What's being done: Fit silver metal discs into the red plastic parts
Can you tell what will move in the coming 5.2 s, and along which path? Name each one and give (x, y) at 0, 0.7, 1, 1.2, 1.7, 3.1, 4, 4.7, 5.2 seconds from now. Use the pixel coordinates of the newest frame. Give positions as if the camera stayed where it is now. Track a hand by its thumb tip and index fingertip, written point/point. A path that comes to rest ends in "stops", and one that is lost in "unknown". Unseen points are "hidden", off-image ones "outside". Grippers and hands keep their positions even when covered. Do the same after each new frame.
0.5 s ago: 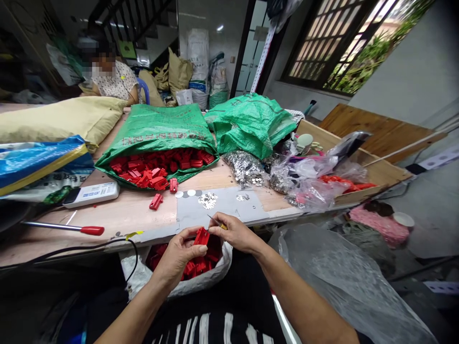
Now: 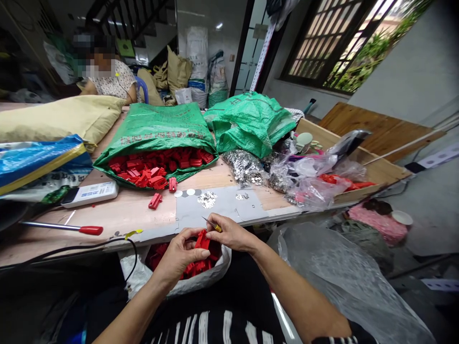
red plastic part: (203, 240) (191, 229) (189, 227) (188, 226) (187, 223) stops
small yellow-handled screwdriver: (214, 225) (216, 214) (216, 203) (212, 202) (216, 202) (204, 222) (200, 226) stops
left hand: (210, 251)/(207, 230) (193, 231)/(193, 220) (187, 224)/(189, 213) (188, 225)/(188, 213) (194, 227)/(189, 215) (191, 227)/(193, 213) stops
right hand: (208, 235)/(210, 231) (208, 218)/(206, 217) (215, 205)/(211, 204) (210, 206)/(209, 204) (209, 205)/(211, 203) (204, 226)/(198, 222) (204, 226)/(199, 227) stops

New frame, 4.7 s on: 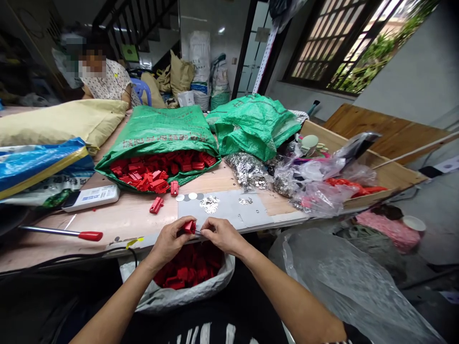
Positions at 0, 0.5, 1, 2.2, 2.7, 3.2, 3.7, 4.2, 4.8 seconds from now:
red plastic part: (189, 226) (189, 227) (189, 227) (189, 228) (189, 234) (192, 238) (192, 238) (196, 240) (199, 245)
small yellow-handled screwdriver: (200, 232) (201, 232) (198, 232) (199, 230) (203, 235) (203, 234) (204, 235) (207, 235) (215, 236)
left hand: (192, 234)/(195, 220) (192, 234)/(196, 220) (192, 234)/(196, 222) (193, 236)/(196, 222) (185, 228)/(188, 229) (188, 232)/(193, 231) (188, 232)/(192, 229) (191, 234)/(196, 231) (203, 247)/(202, 243)
right hand: (204, 232)/(202, 233) (204, 232)/(202, 234) (201, 231)/(199, 233) (199, 234)/(197, 233) (200, 242)/(192, 228) (203, 237)/(196, 233) (203, 241)/(195, 231) (208, 230)/(201, 237) (208, 242)/(208, 229)

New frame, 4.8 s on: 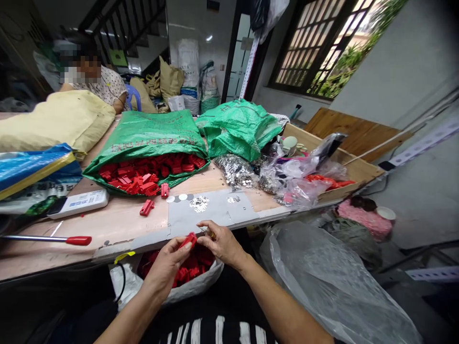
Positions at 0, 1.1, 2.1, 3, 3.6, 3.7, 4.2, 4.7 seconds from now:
red plastic part: (147, 207) (149, 205) (176, 225) (184, 238) (184, 238) (186, 238) (187, 246) (184, 234)
small yellow-handled screwdriver: (204, 232) (233, 196) (219, 205) (197, 225) (205, 216) (202, 221) (199, 227) (201, 223)
left hand: (192, 243)/(191, 240) (153, 210)/(152, 201) (171, 226)/(172, 219) (181, 234)/(182, 229) (181, 234)/(182, 227) (183, 234)/(183, 227) (187, 238)/(189, 228) (188, 240)/(187, 226)
right hand: (197, 238)/(197, 226) (232, 198)/(231, 195) (212, 207)/(212, 208) (193, 229)/(188, 231) (195, 223)/(194, 223) (193, 227)/(194, 225) (192, 239)/(195, 234) (191, 229)/(196, 227)

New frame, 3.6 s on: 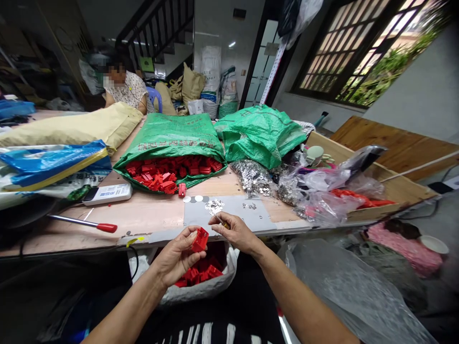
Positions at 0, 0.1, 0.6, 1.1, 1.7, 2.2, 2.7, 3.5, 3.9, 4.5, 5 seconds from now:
red plastic part: (200, 240) (202, 240) (203, 248) (200, 236) (202, 242) (199, 237) (196, 237) (194, 236) (194, 236) (195, 234) (197, 229)
small yellow-handled screwdriver: (222, 221) (219, 225) (214, 231) (216, 227) (217, 233) (226, 221) (227, 204) (224, 204) (215, 207) (221, 205) (218, 218)
left hand: (198, 235)/(198, 229) (199, 235)/(199, 229) (203, 241)/(205, 231) (203, 243)/(203, 229) (202, 247)/(203, 237) (199, 241)/(199, 230) (196, 238)/(198, 227) (194, 239)/(195, 229) (194, 238)/(195, 228) (196, 235)/(195, 226) (201, 234)/(197, 224)
right hand: (212, 227)/(210, 226) (209, 230)/(210, 229) (208, 242)/(210, 238) (207, 231)/(211, 230) (208, 243)/(208, 233) (214, 223)/(214, 220) (225, 205)/(224, 205) (222, 206)/(222, 206) (214, 209)/(213, 209) (217, 207)/(215, 207) (209, 221)/(209, 221)

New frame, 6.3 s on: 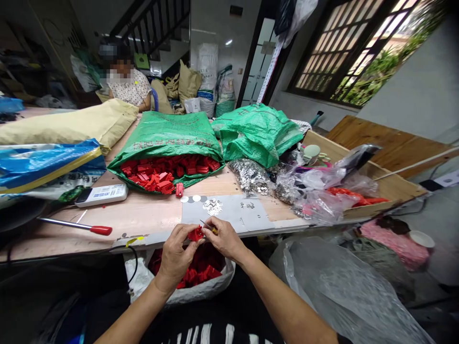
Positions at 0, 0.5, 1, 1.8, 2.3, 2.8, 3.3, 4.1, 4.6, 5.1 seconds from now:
small yellow-handled screwdriver: (211, 227) (212, 226) (215, 222) (205, 232) (203, 232) (203, 232) (200, 232) (208, 238) (202, 231) (204, 232)
left hand: (200, 238)/(200, 227) (199, 237)/(200, 227) (197, 235)/(196, 224) (197, 232)/(203, 216) (196, 232)/(201, 219) (195, 233)/(200, 220) (196, 234)/(203, 219) (188, 222)/(187, 222) (186, 225)/(191, 224) (189, 228)/(193, 227)
right hand: (203, 229)/(205, 231) (204, 228)/(207, 232) (208, 224)/(206, 224) (208, 235)/(203, 235) (207, 233)/(203, 235) (208, 233)/(206, 233) (204, 232)/(201, 234) (207, 234)/(201, 219) (200, 236)/(193, 227) (203, 233)/(195, 233)

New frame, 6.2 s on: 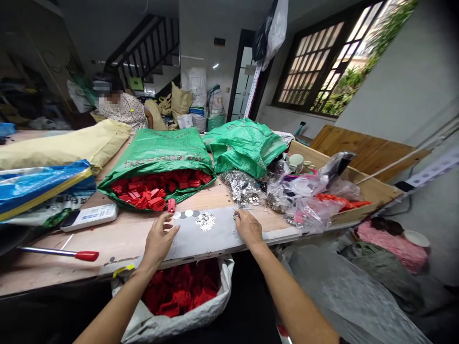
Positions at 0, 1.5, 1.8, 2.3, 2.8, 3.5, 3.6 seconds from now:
red plastic part: (171, 205) (183, 237) (185, 242) (186, 244) (188, 247) (190, 258) (189, 256)
small yellow-handled screwdriver: (237, 215) (207, 235) (202, 240) (201, 242) (209, 242) (208, 248) (207, 247)
left hand: (179, 225)/(174, 216) (173, 236)/(174, 235) (177, 242)/(178, 240) (178, 245)/(179, 243) (177, 249)/(179, 245) (195, 266)/(195, 249) (194, 263)/(193, 249)
right hand: (236, 217)/(234, 216) (202, 237)/(202, 237) (197, 243)/(194, 243) (194, 244)/(190, 247) (196, 244)/(200, 241) (194, 254)/(198, 249) (196, 250)/(198, 249)

